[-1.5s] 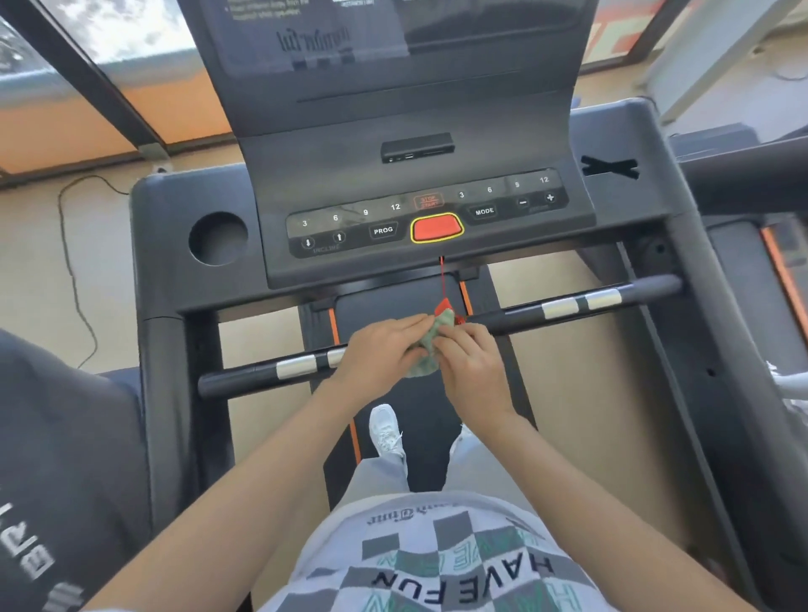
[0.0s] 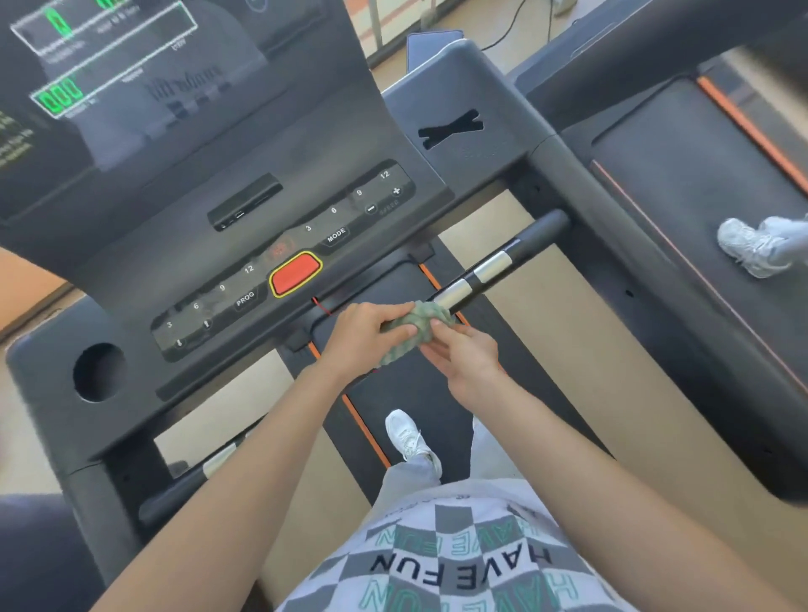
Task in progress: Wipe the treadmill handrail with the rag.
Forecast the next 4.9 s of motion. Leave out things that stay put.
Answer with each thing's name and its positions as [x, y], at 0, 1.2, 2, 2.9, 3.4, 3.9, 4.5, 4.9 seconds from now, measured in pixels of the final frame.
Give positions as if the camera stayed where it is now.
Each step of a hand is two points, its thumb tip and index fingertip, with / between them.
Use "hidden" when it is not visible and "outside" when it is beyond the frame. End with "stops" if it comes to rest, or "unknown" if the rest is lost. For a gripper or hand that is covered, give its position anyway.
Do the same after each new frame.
green cleaning rag: [415, 328] [442, 310] [553, 234] [518, 265] [577, 334] [539, 273] [542, 262] [517, 287]
left hand: [412, 327]/[415, 304] [440, 302]/[447, 285] [552, 219]/[548, 215] [494, 283]/[493, 274] [469, 295]/[467, 267] [470, 296]/[468, 267] [469, 295]/[467, 265] [463, 303]/[463, 268]
right hand: [431, 325]/[428, 322] [464, 304]/[461, 304] [564, 245]/[566, 249] [521, 281]/[554, 259] [564, 324]/[576, 335] [554, 288]/[553, 244] [567, 219]/[527, 225] [554, 235]/[497, 252]

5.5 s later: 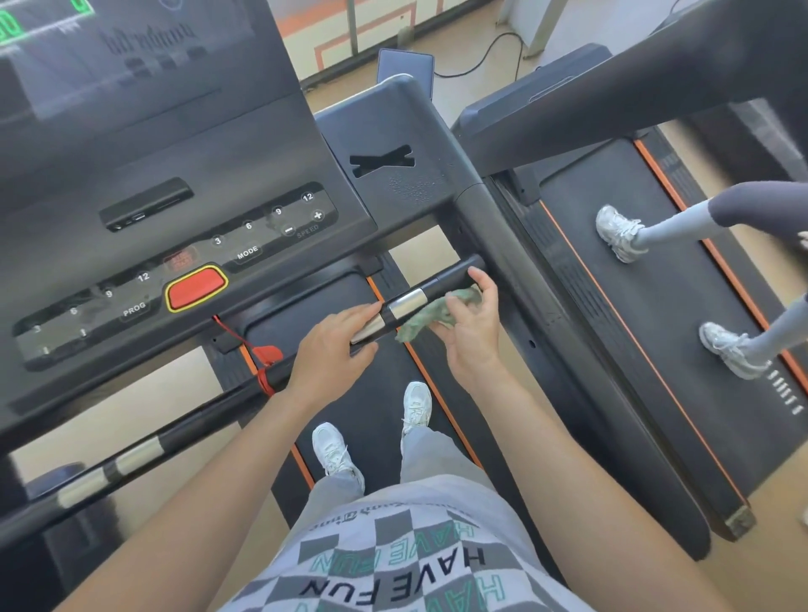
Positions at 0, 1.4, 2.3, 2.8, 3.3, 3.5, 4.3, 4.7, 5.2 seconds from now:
green cleaning rag: [434, 314] [369, 354] [409, 353] [306, 396] [310, 394] [305, 397] [348, 371] [372, 366] [338, 363]
left hand: [370, 344]/[375, 304] [280, 397]/[267, 364] [278, 396]/[267, 364] [271, 406]/[261, 365] [241, 418]/[232, 383] [215, 446]/[197, 410] [229, 454]/[198, 410] [234, 453]/[199, 408] [253, 445]/[200, 410]
right hand: [445, 301]/[460, 275] [371, 345]/[387, 298] [418, 359]/[423, 335] [289, 397]/[294, 372] [331, 353]/[301, 367] [337, 345]/[296, 363] [366, 382]/[343, 362] [380, 368]/[372, 363] [355, 347]/[340, 358]

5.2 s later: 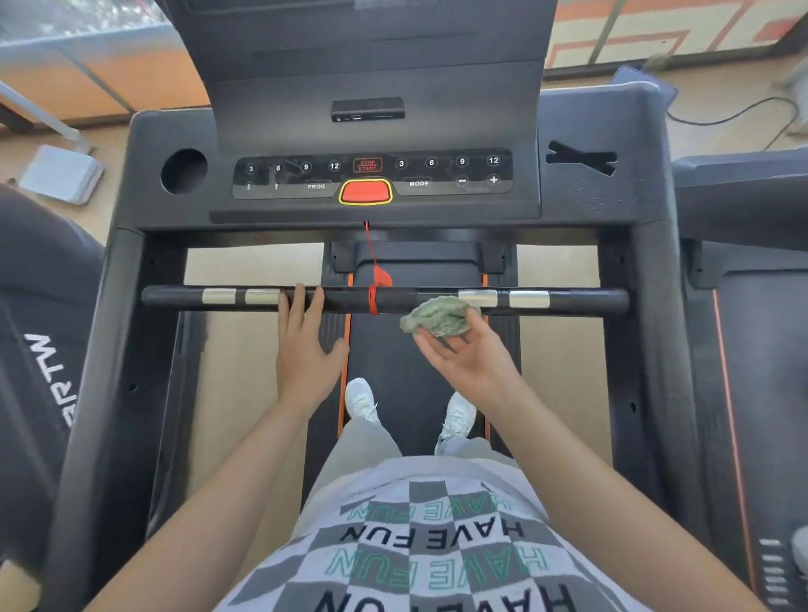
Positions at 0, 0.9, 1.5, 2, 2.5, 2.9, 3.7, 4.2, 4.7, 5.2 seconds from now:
green cleaning rag: [437, 315] [344, 323] [323, 318] [224, 316] [189, 315] [280, 316] [270, 313] [210, 310] [321, 306] [249, 298]
left hand: [337, 340]/[317, 288] [323, 321]/[330, 318] [297, 317]/[302, 314] [197, 318]/[201, 313] [171, 309]/[177, 308] [256, 306]/[265, 308] [249, 301]/[255, 303] [179, 301]/[191, 305] [306, 308]/[312, 308] [223, 299]/[222, 299]
right hand: [460, 310]/[440, 313] [362, 320]/[359, 323] [342, 319]/[337, 318] [238, 317]/[238, 315] [204, 317]/[207, 318] [301, 318]/[300, 315] [300, 321]/[300, 318] [231, 318]/[234, 315] [340, 319]/[340, 315] [270, 307]/[270, 310]

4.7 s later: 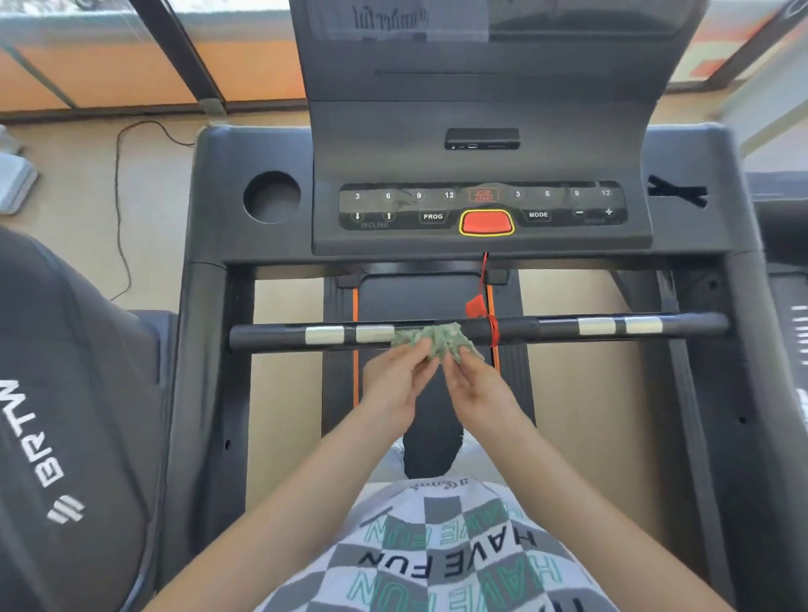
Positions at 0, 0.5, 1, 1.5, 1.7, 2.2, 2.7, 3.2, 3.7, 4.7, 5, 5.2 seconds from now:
green cleaning rag: [437, 339] [366, 336] [467, 319] [473, 355] [530, 344] [525, 343] [633, 330] [730, 318] [717, 216] [698, 132] [712, 176] [717, 217]
left hand: [430, 344]/[431, 343] [338, 339]/[338, 339] [474, 322]/[463, 311] [463, 367]/[470, 355] [513, 356]/[525, 343] [505, 360]/[514, 352] [620, 339]/[617, 325] [719, 313]/[690, 315] [682, 215]/[696, 183] [697, 159]/[686, 120] [697, 221]/[675, 194] [691, 266]/[666, 245]
right hand: [456, 352]/[452, 347] [391, 345]/[382, 347] [480, 346]/[478, 332] [477, 380]/[473, 380] [523, 374]/[521, 369] [516, 380]/[520, 380] [655, 349]/[653, 351] [784, 304]/[784, 316] [769, 211]/[785, 192] [697, 164]/[704, 129] [716, 220]/[710, 197] [720, 259]/[701, 243]

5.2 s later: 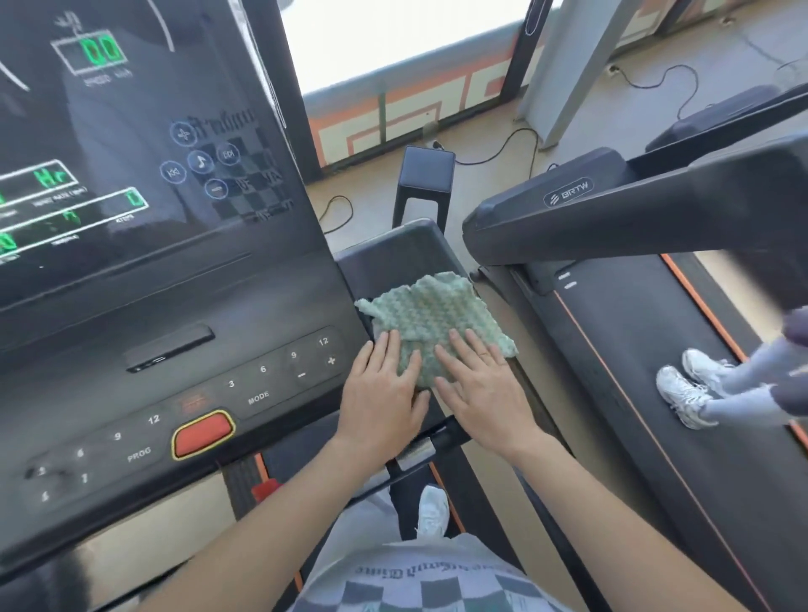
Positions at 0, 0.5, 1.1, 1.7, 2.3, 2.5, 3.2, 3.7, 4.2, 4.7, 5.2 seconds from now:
green cleaning rag: [432, 324] [423, 300] [425, 270] [490, 368] [489, 355] [509, 386] [508, 401] [600, 550] outside outside [575, 508]
left hand: [422, 388]/[409, 360] [426, 312]/[412, 273] [433, 297]/[430, 256] [489, 392]/[505, 360] [498, 355]/[504, 334] [505, 397]/[522, 369] [498, 403]/[518, 359] [580, 551]/[602, 501] outside outside [551, 501]/[578, 461]
right hand: [438, 376]/[436, 346] [434, 312]/[438, 275] [446, 293]/[454, 255] [509, 412]/[530, 369] [491, 373]/[515, 345] [506, 418]/[541, 385] [500, 421]/[542, 379] [575, 571]/[624, 534] outside outside [562, 536]/[608, 491]

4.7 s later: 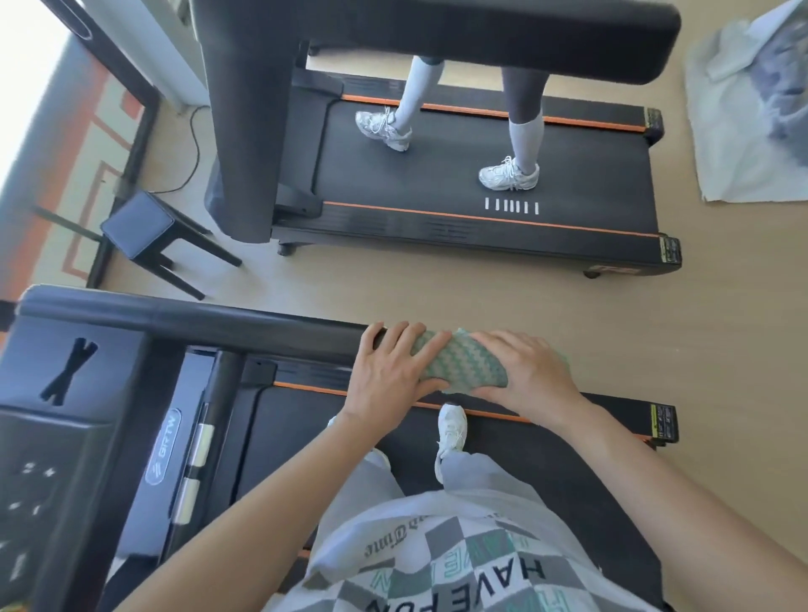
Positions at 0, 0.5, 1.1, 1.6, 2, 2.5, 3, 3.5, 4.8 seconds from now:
green cleaning rag: [465, 361] [332, 344] [232, 333] [346, 344] [298, 335] [392, 322] [369, 335] [337, 328] [291, 311]
left hand: [446, 377]/[439, 331] [315, 359]/[301, 317] [196, 352]/[200, 305] [335, 349]/[336, 322] [279, 333]/[277, 311] [363, 315]/[369, 316] [303, 341]/[298, 321] [303, 339]/[298, 319] [265, 333]/[213, 306]
right hand: [470, 390]/[473, 330] [342, 369]/[341, 309] [265, 353]/[249, 305] [362, 350]/[362, 315] [308, 344]/[305, 310] [406, 300]/[391, 306] [378, 336]/[366, 322] [350, 345]/[345, 320] [303, 313]/[295, 313]

